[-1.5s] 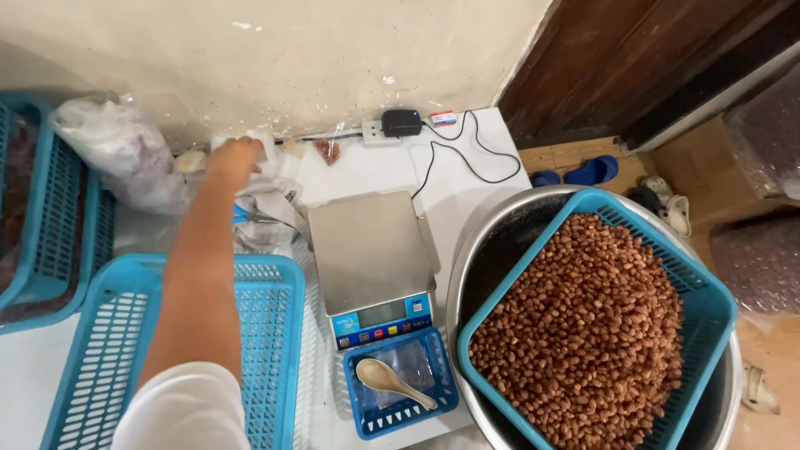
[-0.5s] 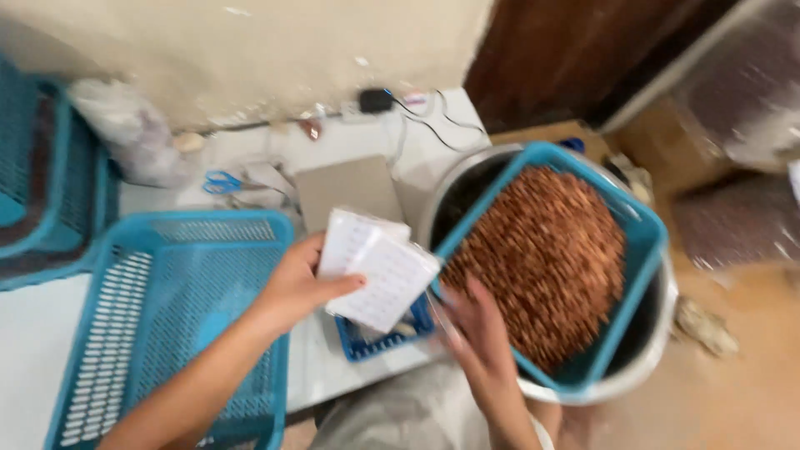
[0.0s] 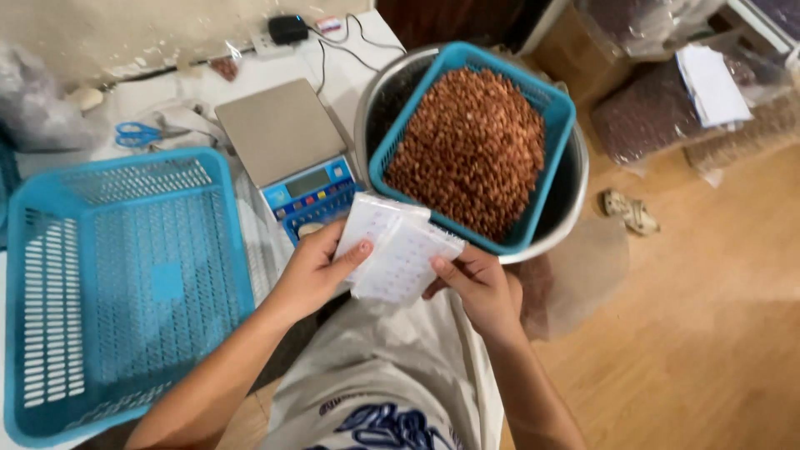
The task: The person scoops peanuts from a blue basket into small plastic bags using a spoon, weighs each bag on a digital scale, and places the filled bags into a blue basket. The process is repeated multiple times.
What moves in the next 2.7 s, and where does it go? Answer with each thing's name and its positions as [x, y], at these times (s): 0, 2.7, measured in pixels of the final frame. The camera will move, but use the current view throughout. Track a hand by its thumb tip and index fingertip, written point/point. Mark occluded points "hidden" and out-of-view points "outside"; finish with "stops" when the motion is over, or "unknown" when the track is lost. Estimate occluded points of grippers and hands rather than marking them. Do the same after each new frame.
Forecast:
white pack of small plastic bags: [368, 225] [157, 86]
left hand: [371, 245]/[375, 229] [298, 117]/[277, 96]

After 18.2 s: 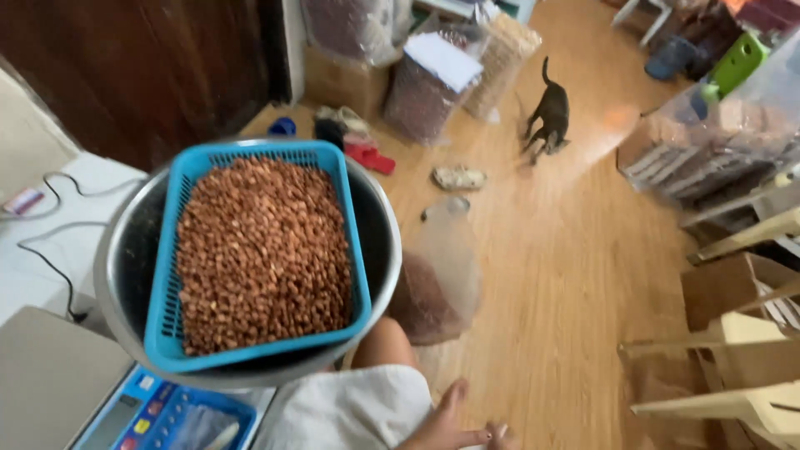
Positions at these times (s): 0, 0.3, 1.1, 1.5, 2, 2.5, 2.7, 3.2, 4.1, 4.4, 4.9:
beige plastic spoon: [221, 439] [221, 439] [221, 439] [209, 444] [320, 294] [325, 311] stops
white pack of small plastic bags: hidden [474, 393] outside outside outside outside outside [205, 405] outside outside outside
left hand: [491, 439]/[470, 390] [476, 419]/[466, 363] outside outside outside outside outside outside outside outside outside

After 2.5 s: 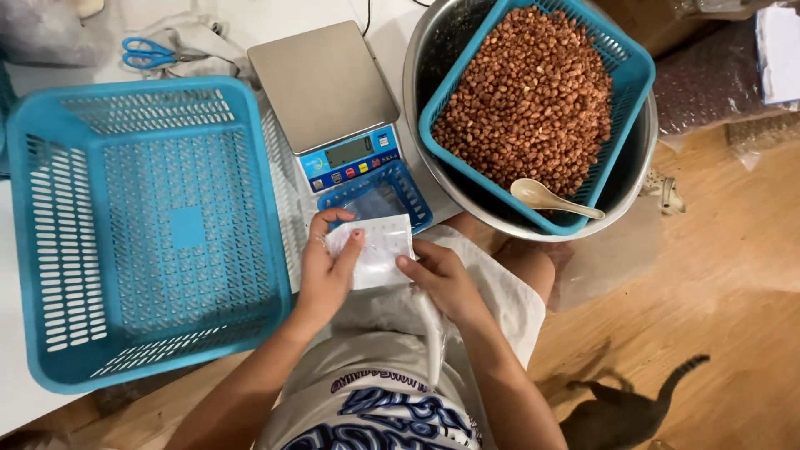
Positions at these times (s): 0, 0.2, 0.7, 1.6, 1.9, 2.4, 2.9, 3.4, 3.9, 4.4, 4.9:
white pack of small plastic bags: [372, 251] [375, 255] [409, 192] [356, 227] [362, 228] [374, 221] [381, 220] stops
clear plastic wrapper: hidden hidden hidden [346, 228] [346, 228] [290, 207] [319, 214] [289, 223] [369, 228] [434, 51] hidden
large steel bowl: [530, 115] [530, 115] [530, 115] [530, 115] [530, 115] [530, 115] [530, 115] [530, 115] [530, 115] [530, 115] [548, 113]
left hand: [360, 231]/[351, 217] [342, 226]/[351, 220] [241, 205]/[249, 225] [351, 215]/[346, 218] [318, 209]/[336, 219] [270, 202]/[279, 207] [298, 217]/[298, 220] [284, 210]/[290, 206] [361, 235]/[364, 207] [412, 51]/[426, 47] [475, 48]/[456, 48]
right hand: [397, 261]/[390, 246] [400, 262]/[400, 259] [410, 214]/[424, 216] [383, 234]/[383, 216] [391, 230]/[389, 215] [359, 229]/[365, 212] [391, 217]/[392, 195] [349, 235]/[350, 222] [371, 238]/[381, 214] [538, 229]/[544, 213] [679, 202]/[702, 187]

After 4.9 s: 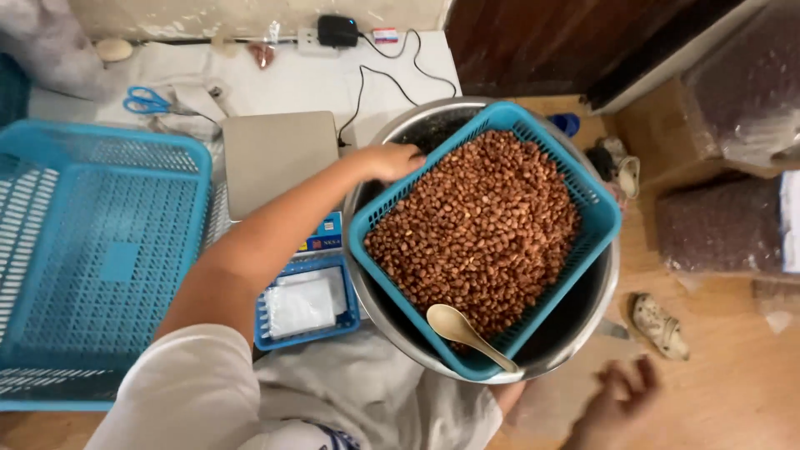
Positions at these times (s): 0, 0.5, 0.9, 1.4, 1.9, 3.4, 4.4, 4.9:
beige plastic spoon: [468, 335] [468, 335] [468, 335] [450, 388] [558, 401] [465, 328] [478, 359] [472, 340]
large steel bowl: [481, 240] [479, 239] [484, 276] [470, 276] stops
blue basket of peanuts: [482, 235] [480, 233] [487, 272] [475, 273] stops
small clear bag for peanuts: hidden hidden hidden hidden hidden [427, 331] [274, 182] [279, 179]
left hand: [427, 161]/[419, 153] [331, 203]/[333, 185] [219, 290]/[230, 262] [239, 272]/[233, 240] [312, 320]/[332, 287] [442, 338]/[454, 306] [286, 226]/[287, 219] [302, 285]/[306, 291]
right hand: [613, 369]/[641, 359] [551, 366]/[571, 355] [544, 420]/[564, 403] [471, 400]/[490, 393] [584, 401]/[594, 400] [477, 326]/[479, 322] [489, 352]/[505, 355] [463, 335]/[481, 338]

